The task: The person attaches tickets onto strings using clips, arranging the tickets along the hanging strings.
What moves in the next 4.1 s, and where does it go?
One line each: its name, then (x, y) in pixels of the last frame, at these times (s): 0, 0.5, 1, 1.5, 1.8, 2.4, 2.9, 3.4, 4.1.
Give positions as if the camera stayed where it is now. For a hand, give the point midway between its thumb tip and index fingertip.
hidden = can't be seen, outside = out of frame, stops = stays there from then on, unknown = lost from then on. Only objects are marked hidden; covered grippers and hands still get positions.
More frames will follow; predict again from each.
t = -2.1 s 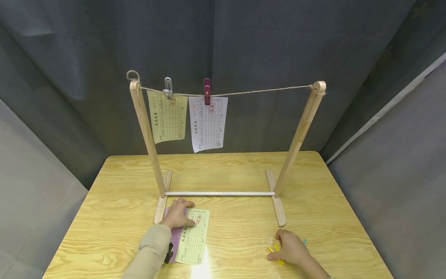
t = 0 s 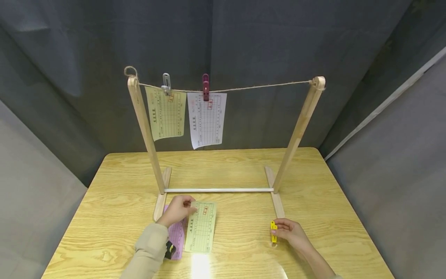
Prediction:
pale green paper ticket: (201, 227) (209, 211) (216, 199) (227, 182) (230, 177) (233, 156) (240, 140) (243, 132) (244, 121)
yellow plastic clip: (274, 232) (274, 224) (275, 209) (275, 188) (277, 173) (283, 141) (279, 111) (273, 87) (255, 77)
left hand: (204, 206) (209, 198) (214, 185) (223, 170) (225, 160) (226, 140) (232, 122) (233, 111) (231, 106)
right hand: (277, 224) (279, 218) (280, 203) (280, 185) (282, 171) (289, 141) (286, 109) (278, 87) (263, 75)

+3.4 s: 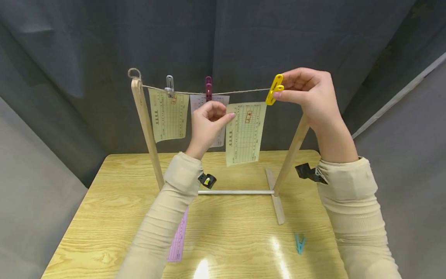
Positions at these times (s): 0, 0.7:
pale green paper ticket: (245, 134) (246, 124)
yellow plastic clip: (275, 90) (258, 80)
right hand: (280, 90) (265, 78)

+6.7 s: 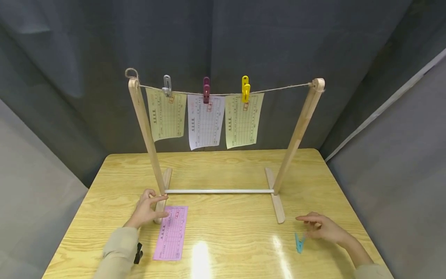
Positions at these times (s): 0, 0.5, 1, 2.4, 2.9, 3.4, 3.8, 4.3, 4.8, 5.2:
pink paper ticket: (171, 232) (171, 232) (174, 233) (181, 217) (183, 217) (183, 203) (185, 198) (208, 196) (225, 188) (234, 180)
light blue plastic clip: (300, 243) (300, 243) (300, 244) (293, 235) (297, 226) (299, 220) (300, 212) (304, 193) (310, 168) (311, 152)
left hand: (176, 204) (177, 208) (177, 211) (179, 215) (184, 212) (189, 208) (196, 203) (212, 193) (226, 183) (234, 171)
right hand: (304, 223) (305, 239) (303, 238) (303, 229) (306, 219) (306, 212) (307, 205) (311, 188) (318, 166) (320, 150)

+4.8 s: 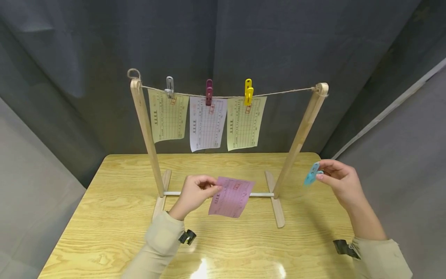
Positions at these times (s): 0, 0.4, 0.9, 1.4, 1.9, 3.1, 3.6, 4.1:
pink paper ticket: (231, 197) (240, 187) (249, 176) (261, 155) (276, 138) (286, 126) (286, 126) (285, 122)
light blue plastic clip: (313, 174) (316, 158) (315, 139) (328, 114) (337, 74) (301, 80) stops
left hand: (226, 186) (235, 174) (242, 162) (254, 143) (268, 127) (278, 113) (278, 114) (277, 111)
right hand: (319, 170) (322, 155) (323, 136) (337, 109) (346, 69) (309, 72) (312, 71) (307, 75)

